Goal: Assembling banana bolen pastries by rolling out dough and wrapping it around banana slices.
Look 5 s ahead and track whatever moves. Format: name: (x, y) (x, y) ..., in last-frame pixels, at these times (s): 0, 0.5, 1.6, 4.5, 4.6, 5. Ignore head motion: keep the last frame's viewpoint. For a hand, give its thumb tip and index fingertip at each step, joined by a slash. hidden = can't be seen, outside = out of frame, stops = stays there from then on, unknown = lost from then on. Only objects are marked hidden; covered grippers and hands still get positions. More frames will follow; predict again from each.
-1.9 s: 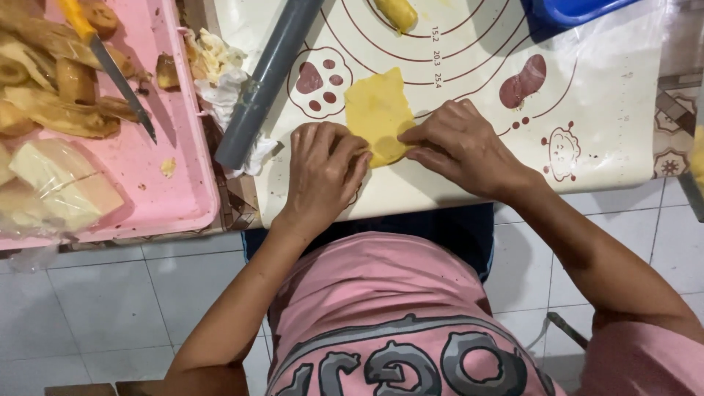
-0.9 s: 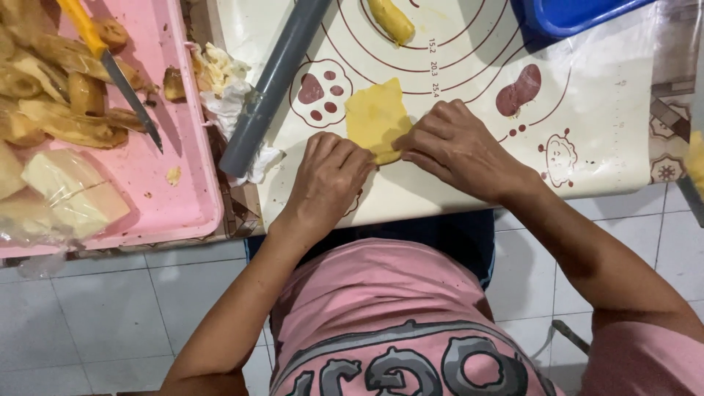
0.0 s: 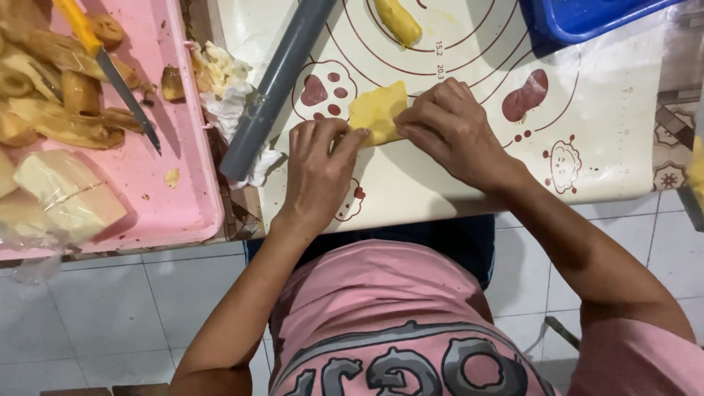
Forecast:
yellow dough wrapper with banana filling: (378, 114) (376, 110) (374, 89) hidden hidden hidden
left hand: (362, 146)/(367, 131) (368, 134)/(358, 115) (363, 102)/(355, 73) (322, 154)/(333, 130) (328, 156)/(338, 129) (347, 157)/(354, 131)
right hand: (397, 131)/(397, 121) (393, 123)/(394, 110) (377, 98)/(379, 65) unknown

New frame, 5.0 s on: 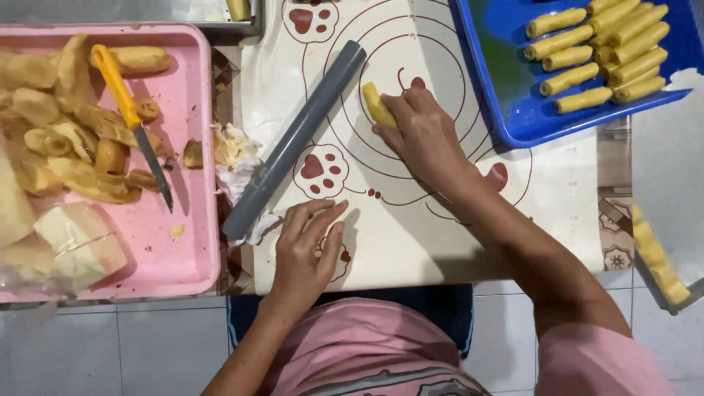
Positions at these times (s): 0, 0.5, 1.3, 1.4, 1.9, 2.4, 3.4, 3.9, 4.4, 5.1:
yellow dough log: (381, 111) (354, 125) (363, 188) (361, 198) (351, 229) (351, 246) (351, 235) (346, 232) (343, 222) (374, 218)
left hand: (337, 224)/(345, 203) (349, 165)/(337, 135) (360, 220)/(349, 190) (353, 225)/(342, 193) (348, 236)/(344, 217) (351, 244)/(343, 230) (342, 231)/(341, 223) (335, 224)/(337, 217) (339, 223)/(336, 203) (373, 219)/(366, 195)
right hand: (376, 127)/(384, 101) (386, 137)/(382, 116) (368, 201)/(375, 173) (361, 213)/(368, 187) (356, 237)/(355, 210) (355, 243)/(352, 224) (352, 240)/(353, 212) (355, 234)/(352, 212) (355, 241)/(361, 209) (373, 240)/(381, 210)

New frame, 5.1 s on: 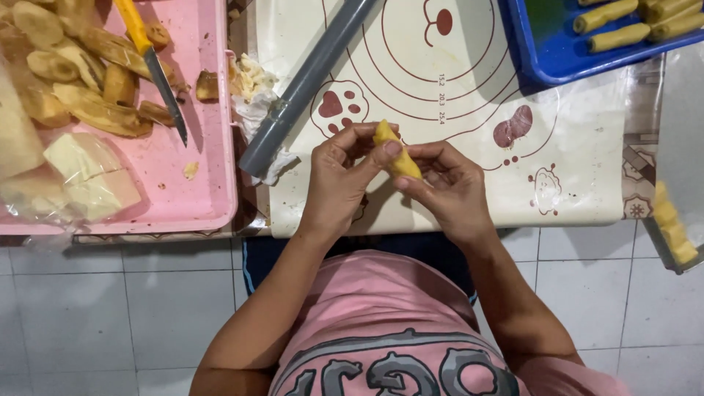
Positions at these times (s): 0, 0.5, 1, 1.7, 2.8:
yellow dough log: (397, 154) (394, 139) (401, 83) (401, 68) (402, 62)
left hand: (402, 146)/(393, 124) (405, 120)/(397, 102) (409, 59)/(393, 52) (382, 138)/(391, 116) (356, 167)/(355, 128)
right hand: (397, 175)/(404, 146) (401, 157)/(408, 128) (406, 94)/(406, 90) (398, 89)/(409, 39) (374, 90)/(404, 39)

